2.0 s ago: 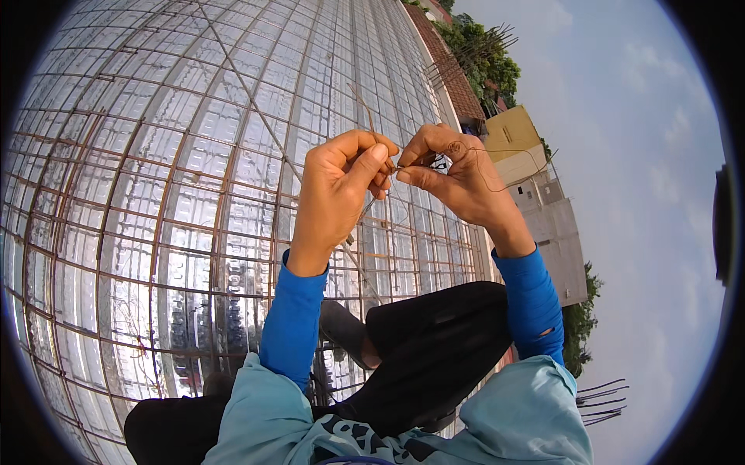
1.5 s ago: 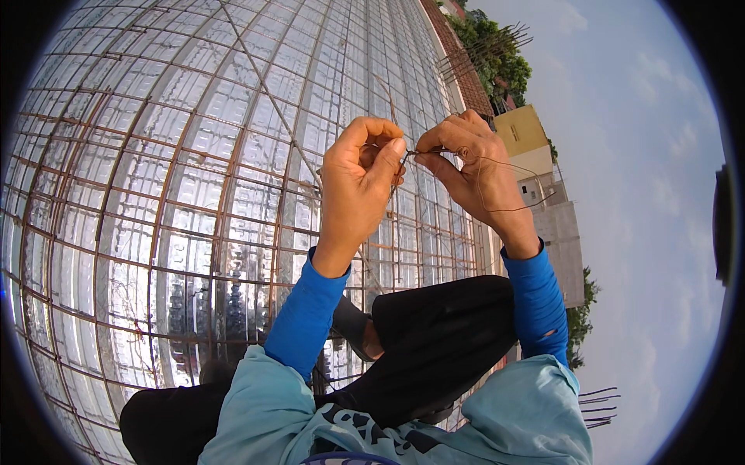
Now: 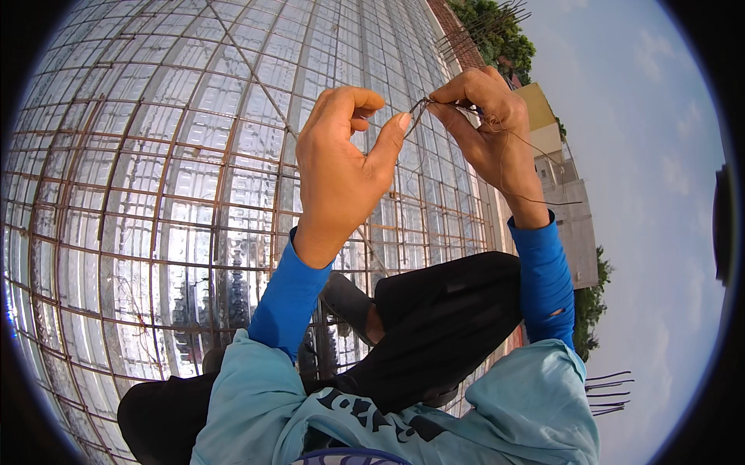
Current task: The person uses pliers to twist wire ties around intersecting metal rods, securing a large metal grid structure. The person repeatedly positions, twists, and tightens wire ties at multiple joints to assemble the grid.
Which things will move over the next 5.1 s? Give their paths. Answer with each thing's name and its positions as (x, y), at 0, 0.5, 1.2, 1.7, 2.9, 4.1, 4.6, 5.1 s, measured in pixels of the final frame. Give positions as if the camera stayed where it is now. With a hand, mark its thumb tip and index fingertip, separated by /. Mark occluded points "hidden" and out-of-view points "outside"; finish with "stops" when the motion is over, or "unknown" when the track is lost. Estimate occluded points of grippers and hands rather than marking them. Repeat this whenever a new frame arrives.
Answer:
thin rusty tie wire: (448, 105) (462, 94) (450, 100) (421, 105) (437, 105) (428, 106) (417, 101) (420, 106)
left hand: (405, 117)/(378, 106) (407, 136)/(408, 135) (411, 143)/(401, 125) (393, 128)/(391, 119) (401, 141)/(415, 153) (395, 135)/(394, 106) (395, 112)/(392, 107) (387, 96)/(392, 104)
right hand: (435, 109)/(442, 104) (450, 95)/(456, 93) (436, 107)/(441, 105) (424, 103)/(431, 102) (415, 116)/(421, 114) (412, 114)/(409, 110) (407, 110)/(412, 106) (398, 132)/(412, 110)

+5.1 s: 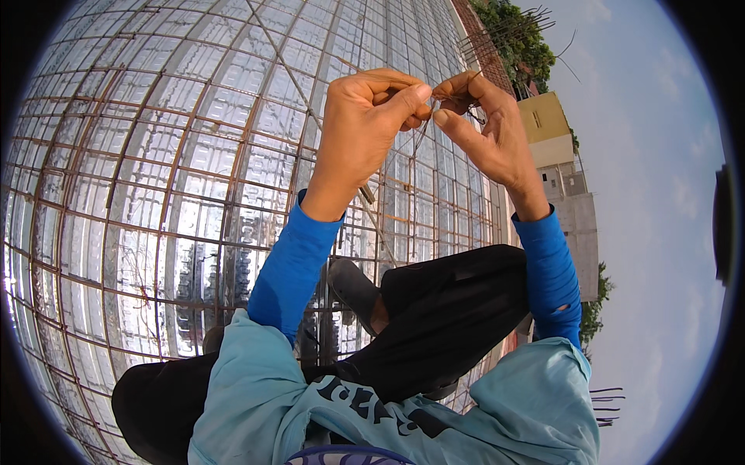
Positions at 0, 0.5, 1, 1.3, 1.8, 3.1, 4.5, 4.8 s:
thin rusty tie wire: (454, 98) (450, 82) (421, 97) (411, 105) (407, 148) (301, 215) (261, 229) (259, 230)
left hand: (424, 85)/(428, 93) (399, 72)/(409, 84) (371, 75)/(386, 91) (336, 84)/(369, 99) (338, 150)/(363, 143) (226, 194)/(234, 218) (213, 225)/(212, 221) (207, 226)/(210, 221)
right hand: (432, 120)/(445, 101) (424, 104)/(425, 89) (417, 121)/(412, 104) (416, 117)/(405, 104) (408, 151)/(392, 142) (299, 222)/(293, 221) (261, 235)/(258, 236) (258, 238)/(259, 235)

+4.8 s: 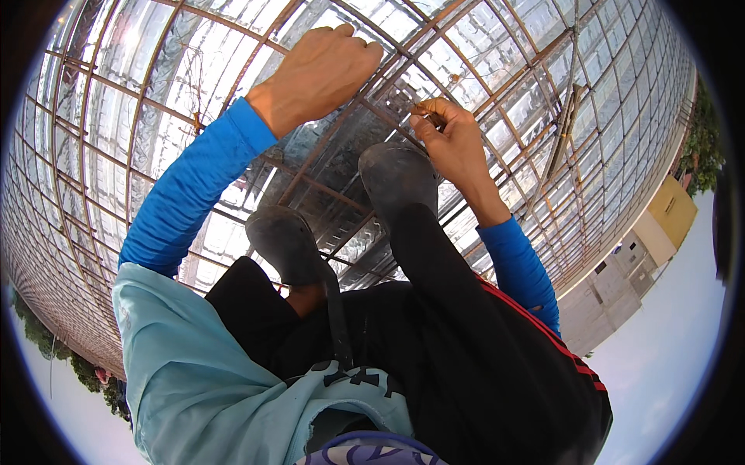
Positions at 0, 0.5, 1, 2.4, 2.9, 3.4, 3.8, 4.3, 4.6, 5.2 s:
thin rusty tie wire: (419, 108) (408, 111) (409, 106) (421, 88) (435, 82) (435, 71) (433, 71) (438, 76) (444, 85) (440, 86)
left hand: (350, 61)/(358, 57) (358, 82)/(366, 68) (365, 72)/(373, 70) (389, 96)/(395, 88) (395, 86)/(397, 82) (390, 82)/(395, 76) (389, 80)/(393, 73) (396, 81)/(401, 74) (410, 89)/(412, 73) (396, 74)/(395, 70)
right hand: (412, 118)/(414, 113) (408, 121)/(399, 129) (413, 114)/(398, 116) (407, 109)/(414, 125) (604, 64)/(576, 51) (405, 101)/(410, 91) (404, 91)/(405, 88) (396, 95)/(397, 97) (398, 106)/(386, 100) (494, 159)/(477, 143)

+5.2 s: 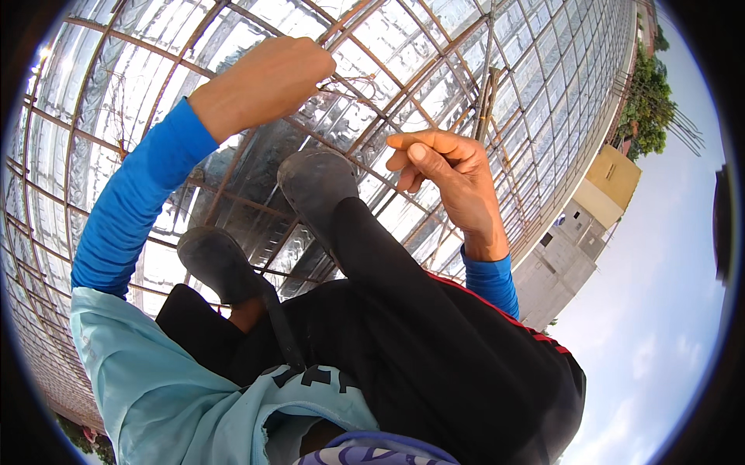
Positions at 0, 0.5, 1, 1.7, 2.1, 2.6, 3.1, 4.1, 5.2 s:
long-handled metal pincer pliers: (484, 107) (484, 107) (494, 112) (302, 159) (294, 153) (284, 157) (277, 159) (278, 166) (295, 168)
left hand: (309, 78)/(308, 74) (440, 179)/(430, 179) (483, 145)/(481, 147) (378, 130)/(393, 127) (366, 125)/(384, 131) (355, 123)/(380, 130) (358, 113)/(387, 133) (377, 113)/(381, 136) (332, 91)/(342, 98)
right hand: (409, 149)/(393, 136) (485, 130)/(490, 127) (495, 132)/(503, 131) (423, 154)/(428, 137) (398, 145)/(401, 128) (389, 144)/(396, 126) (392, 147)/(400, 130) (396, 155)/(400, 137) (391, 191)/(411, 177)

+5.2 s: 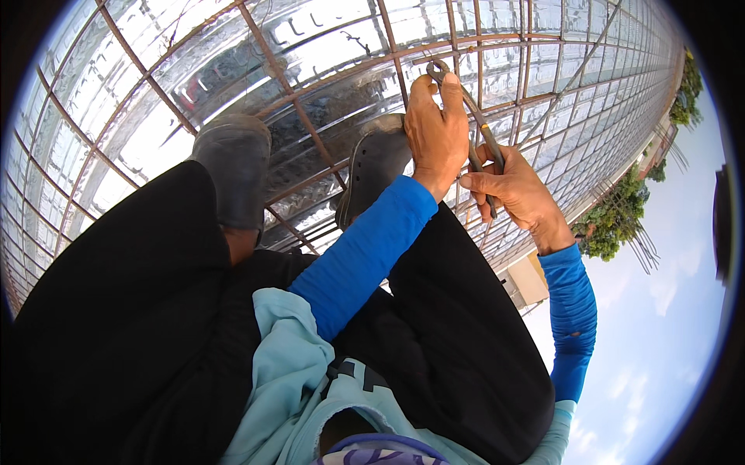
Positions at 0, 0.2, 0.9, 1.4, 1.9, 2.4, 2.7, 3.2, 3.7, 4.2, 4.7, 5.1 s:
thin rusty tie wire: hidden hidden hidden hidden (466, 70) (466, 64) (469, 76) (475, 96) (467, 97) (449, 80) (443, 79) (443, 81)
long-handled metal pincer pliers: (471, 121) (471, 118) (477, 106) (475, 104) (484, 96) (487, 88) (487, 97) (484, 104) (501, 110) (495, 107) (484, 95) (488, 96)
left hand: (453, 77)/(440, 85) (462, 79)/(455, 89) (469, 71)/(459, 77) (469, 76)/(459, 89) (477, 82)/(465, 85) (479, 77)/(466, 78) (479, 74)/(460, 86) (462, 81)/(449, 73) (462, 90)/(454, 94) (460, 87)/(453, 104) (451, 93)/(451, 98) (452, 97)/(449, 100)
right hand: (461, 180)/(473, 177) (466, 183)/(484, 176) (511, 158)/(517, 110) (496, 147)/(505, 127) (521, 125)/(527, 95) (519, 117)/(522, 91) (515, 127)/(516, 132) (525, 116)/(494, 140) (537, 129)/(509, 145) (530, 126)/(506, 130) (516, 124)/(501, 118) (520, 127)/(505, 122)

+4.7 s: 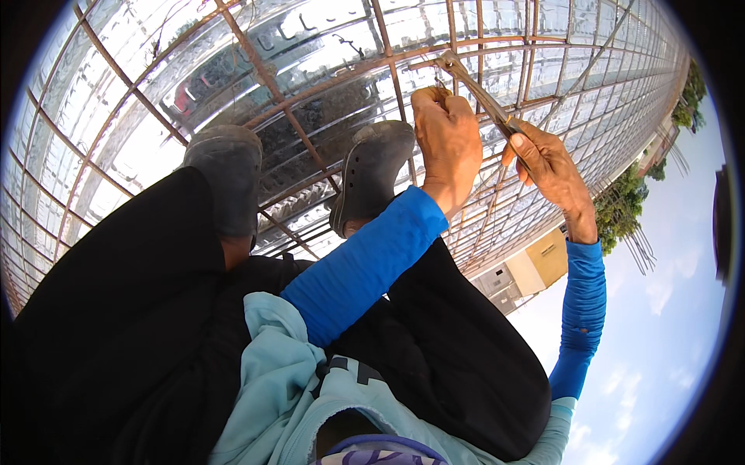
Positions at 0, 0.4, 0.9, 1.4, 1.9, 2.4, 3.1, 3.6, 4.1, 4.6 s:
thin rusty tie wire: (441, 86) (442, 88) (467, 111) (473, 113) (467, 105) (463, 104) (474, 108) (462, 92) (457, 91) (466, 85)
long-handled metal pincer pliers: (484, 101) (488, 102) (482, 127) (483, 119) (482, 116) (476, 120) (488, 116) (491, 110) (486, 109) (476, 113)
left hand: (450, 98)/(449, 103) (450, 103)/(447, 105) (457, 99)/(455, 107) (466, 94)/(474, 102) (458, 96)/(474, 105) (462, 99)/(463, 109) (465, 90)/(475, 104) (477, 92)/(485, 104) (474, 97)/(476, 108) (442, 74)/(449, 97)
right hand: (515, 134)/(500, 124) (520, 137)/(504, 129) (511, 150)/(490, 151) (492, 170)/(502, 170) (508, 165)/(497, 142) (499, 170)/(490, 148) (516, 155)/(507, 133) (510, 175)/(521, 136) (520, 148)/(531, 117) (493, 159)/(497, 161)

